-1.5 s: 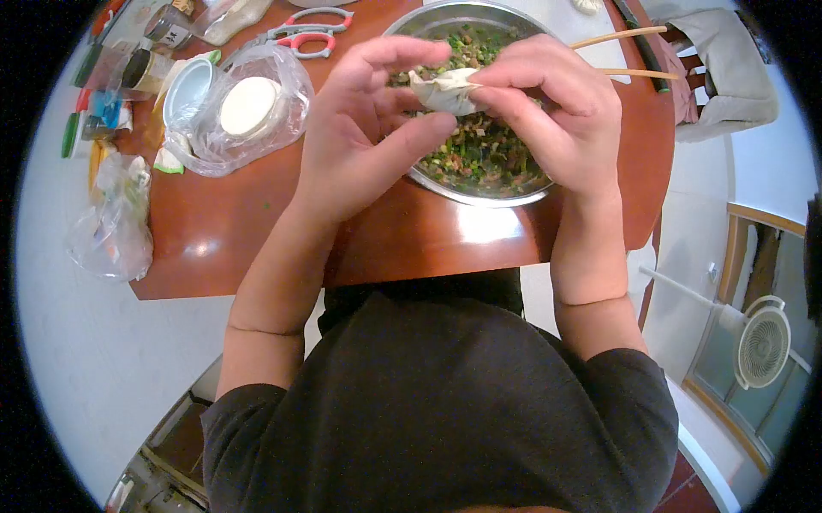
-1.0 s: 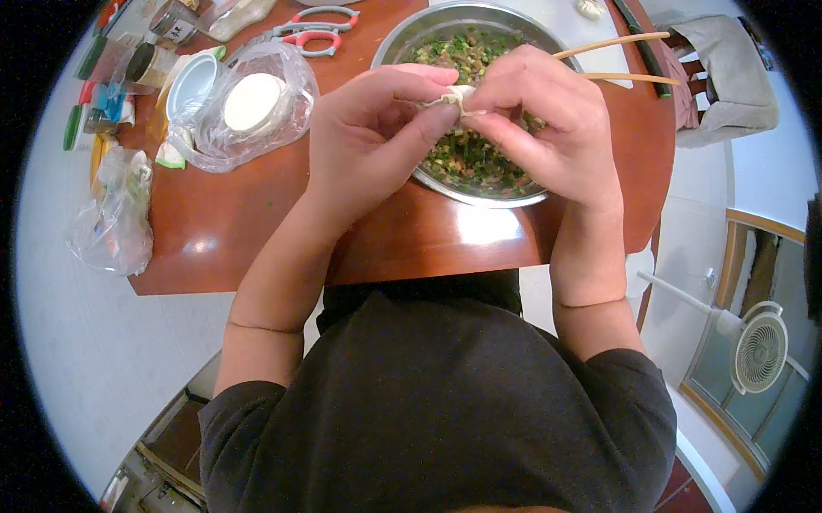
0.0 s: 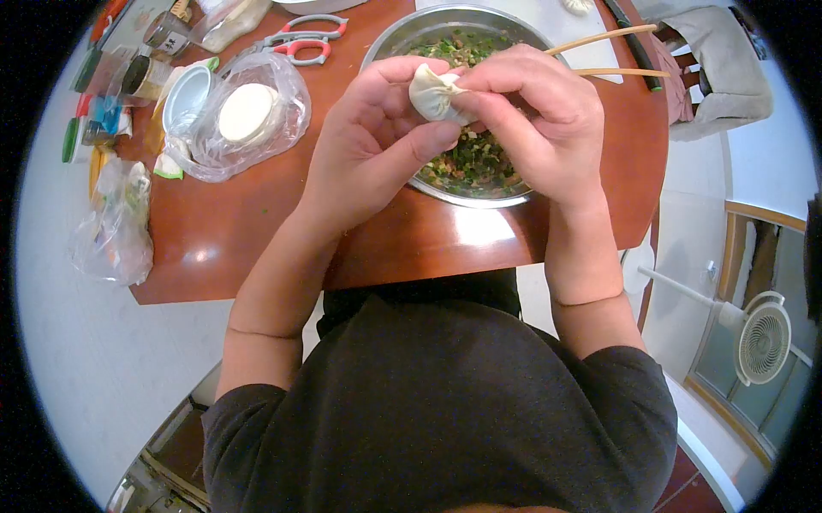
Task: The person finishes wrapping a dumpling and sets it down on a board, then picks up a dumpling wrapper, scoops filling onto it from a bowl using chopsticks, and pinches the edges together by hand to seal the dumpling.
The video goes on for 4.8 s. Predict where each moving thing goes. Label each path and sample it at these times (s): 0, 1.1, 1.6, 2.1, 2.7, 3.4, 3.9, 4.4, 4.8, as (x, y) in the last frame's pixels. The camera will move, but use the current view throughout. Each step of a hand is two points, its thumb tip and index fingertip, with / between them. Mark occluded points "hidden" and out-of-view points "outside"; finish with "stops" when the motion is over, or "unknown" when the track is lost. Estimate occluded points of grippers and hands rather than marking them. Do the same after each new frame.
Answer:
pleated white dumpling: (439, 96) (424, 84) (427, 76) (438, 116) (424, 101) (427, 103) (431, 112) (427, 118) (430, 98)
left hand: (447, 131)/(439, 65) (438, 111)/(428, 66) (416, 93)/(409, 54) (416, 92)/(443, 76) (428, 113)/(430, 85) (441, 126)/(416, 77) (439, 129)/(414, 75) (444, 141)/(421, 79) (442, 122)/(415, 57)
right hand: (470, 93)/(462, 87) (458, 90)/(457, 69) (485, 82)/(465, 63) (476, 96)/(465, 72) (467, 104)/(461, 90) (462, 101)/(460, 85) (473, 131)/(445, 94) (462, 124)/(455, 110) (464, 104)/(470, 93)

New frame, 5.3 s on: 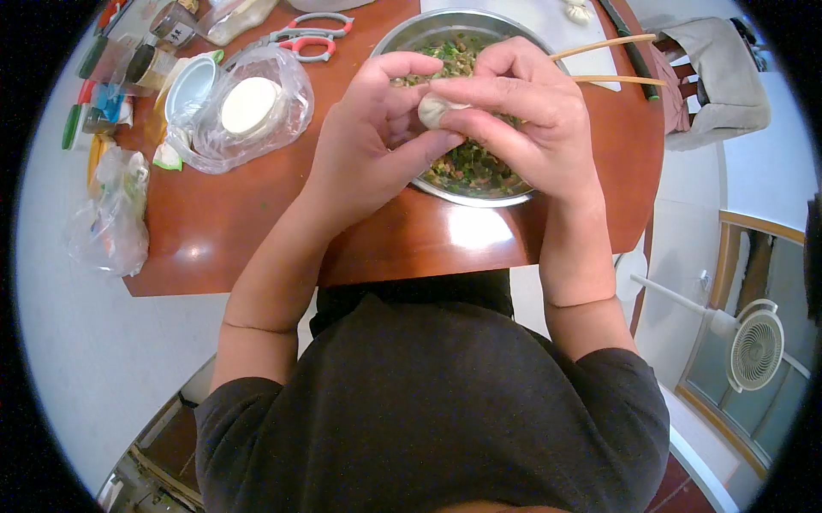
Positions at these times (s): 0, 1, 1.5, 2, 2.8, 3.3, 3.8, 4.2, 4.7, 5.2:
left hand: (449, 139)/(432, 62) (441, 127)/(436, 57) (440, 124)/(436, 60) (450, 139)/(443, 60) (436, 124)/(437, 73) (444, 129)/(439, 72) (445, 125)/(429, 73) (449, 134)/(441, 83) (444, 128)/(429, 69) (444, 127)/(429, 75)
right hand: (457, 117)/(445, 89) (476, 111)/(469, 79) (478, 116)/(472, 88) (461, 127)/(441, 89) (495, 111)/(483, 82) (476, 110)/(476, 90) (469, 108)/(472, 95) (467, 112)/(458, 96) (463, 113)/(448, 78) (494, 102)/(485, 18)

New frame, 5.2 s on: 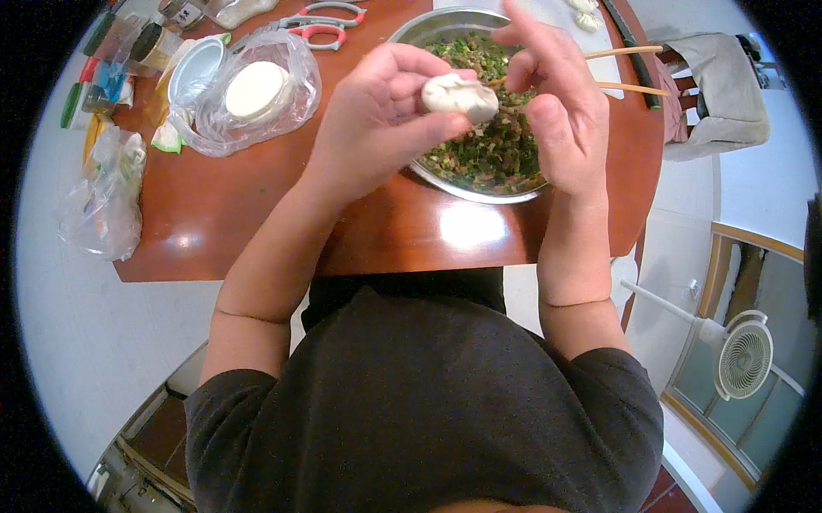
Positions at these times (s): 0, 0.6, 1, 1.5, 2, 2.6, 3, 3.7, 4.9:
pleated white dumpling: (459, 99) (425, 78) (484, 94) (661, 83) (596, 37) stops
round white dumpling wrapper: hidden hidden hidden hidden hidden hidden hidden (262, 90) (223, 74)
pair of wooden chopsticks: (598, 69) (598, 69) (598, 69) (598, 69) (598, 69) (598, 69) (598, 69) (600, 75) (635, 90)
left hand: (457, 120)/(445, 68) (433, 91)/(413, 21) (470, 135)/(454, 38) (442, 101)/(426, 33) (431, 85)/(412, 25) (435, 90)/(419, 30) (417, 69)/(402, 22) (259, 98)/(249, 78) (201, 74)/(211, 69)
right hand: (512, 98)/(508, 17) (458, 107)/(443, 23) (494, 107)/(471, 61) (649, 83)/(662, 67) (591, 46)/(601, 14) (586, 45)/(600, 25) (611, 80)/(617, 49) (599, 46)/(581, 49) (609, 69)/(596, 66)

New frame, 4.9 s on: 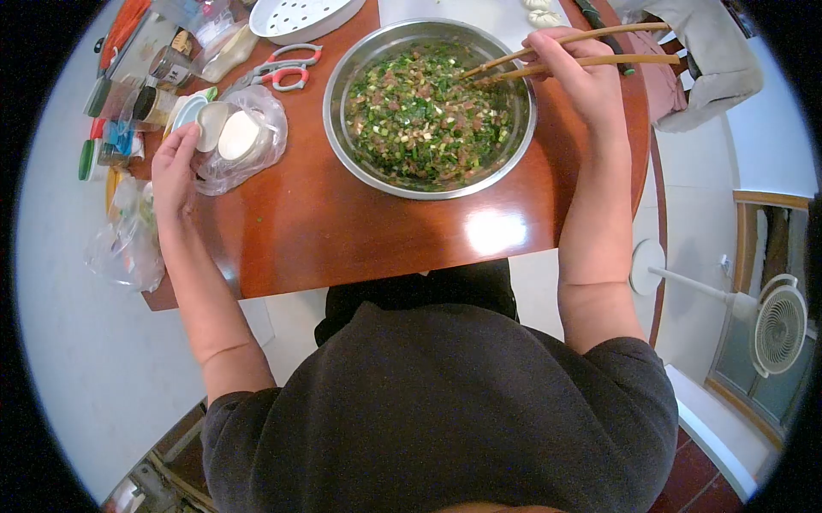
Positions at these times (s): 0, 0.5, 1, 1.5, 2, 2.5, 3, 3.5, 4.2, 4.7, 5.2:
round white dumpling wrapper: (211, 126) (241, 79) (330, 75) (314, 69) (316, 70) (386, 97) (372, 90) (377, 93) (368, 88) (306, 73) (323, 75)
pair of wooden chopsticks: (570, 50) (564, 50) (545, 54) (527, 50) (539, 43) (511, 50) (522, 51) (496, 57) (519, 42) (544, 51) (539, 47)
left hand: (192, 129)/(200, 123) (207, 110)/(230, 79) (306, 83)/(321, 54) (291, 88)/(305, 52) (288, 81)/(310, 54) (332, 86)/(386, 69) (327, 87)/(370, 70) (327, 83)/(378, 64) (318, 81)/(366, 62) (307, 87)/(305, 56) (313, 82)/(321, 58)
right hand: (539, 39)/(531, 41) (535, 32)/(526, 32) (520, 39)/(508, 42) (525, 28)/(506, 34) (551, 23)/(529, 25) (555, 23)/(524, 25) (582, 25)/(552, 25) (555, 25)/(523, 28) (584, 19)/(549, 19) (560, 24)/(540, 30) (552, 23)/(531, 32)

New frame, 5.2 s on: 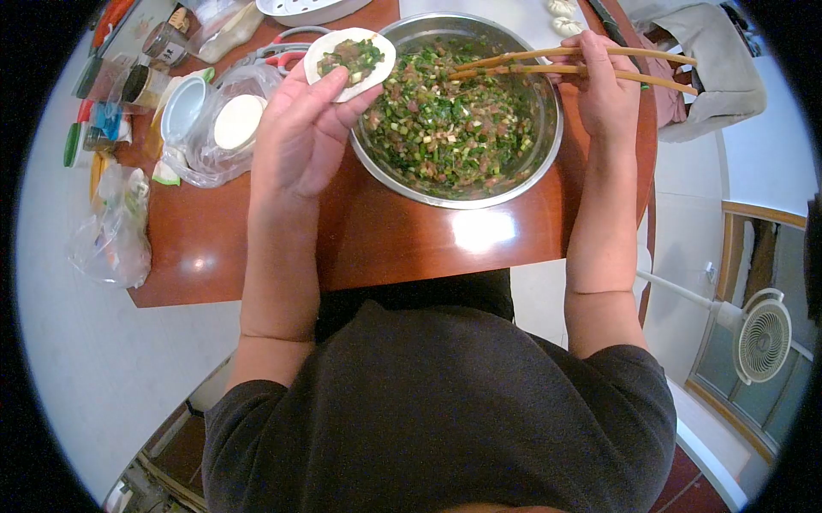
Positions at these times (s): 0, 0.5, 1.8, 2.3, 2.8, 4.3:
round white dumpling wrapper: (349, 63) (364, 66) (396, 82) (380, 75) (415, 41) (411, 23)
pair of wooden chopsticks: (575, 60) (583, 51) (559, 58) (566, 60) (563, 33) (563, 33)
left hand: (339, 69)/(347, 43) (330, 63)/(361, 43) (348, 71)/(392, 54) (360, 75)/(387, 50) (398, 46)/(427, 17) (425, 6)/outside
right hand: (592, 39)/(567, 43) (628, 41)/(593, 35) (612, 42)/(578, 39) (560, 38)/(544, 50) (610, 23)/(613, 7) (462, 36)/outside

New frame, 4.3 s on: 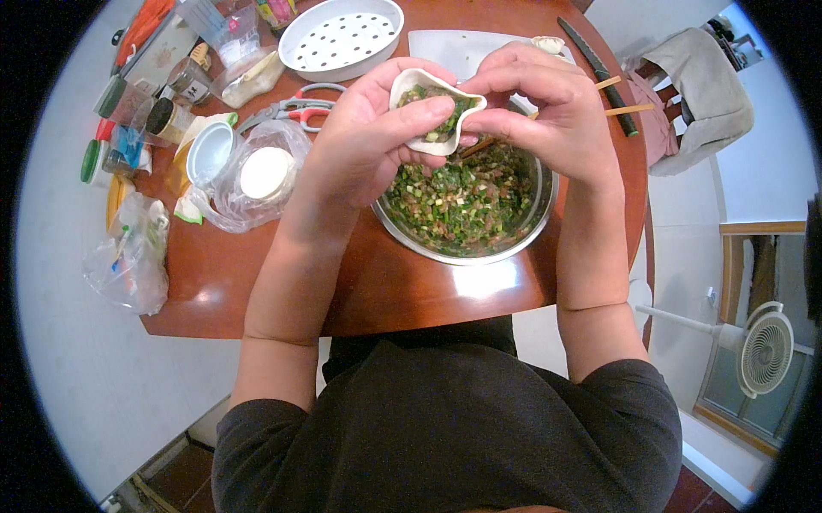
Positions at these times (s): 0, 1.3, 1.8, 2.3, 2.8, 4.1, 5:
round white dumpling wrapper: (433, 112) (429, 112) (425, 100) (427, 116) (435, 120) (435, 106) (451, 100)
left hand: (446, 100)/(455, 79) (450, 108)/(452, 82) (423, 82)/(443, 68) (444, 103)/(444, 90) (442, 107)/(439, 96) (434, 95)/(432, 86) (424, 90)/(434, 84)
right hand: (473, 122)/(469, 88) (474, 109)/(473, 99) (470, 123)/(467, 108) (453, 113)/(455, 92) (465, 114)/(467, 107) (458, 96)/(459, 84) (473, 85)/(471, 81)

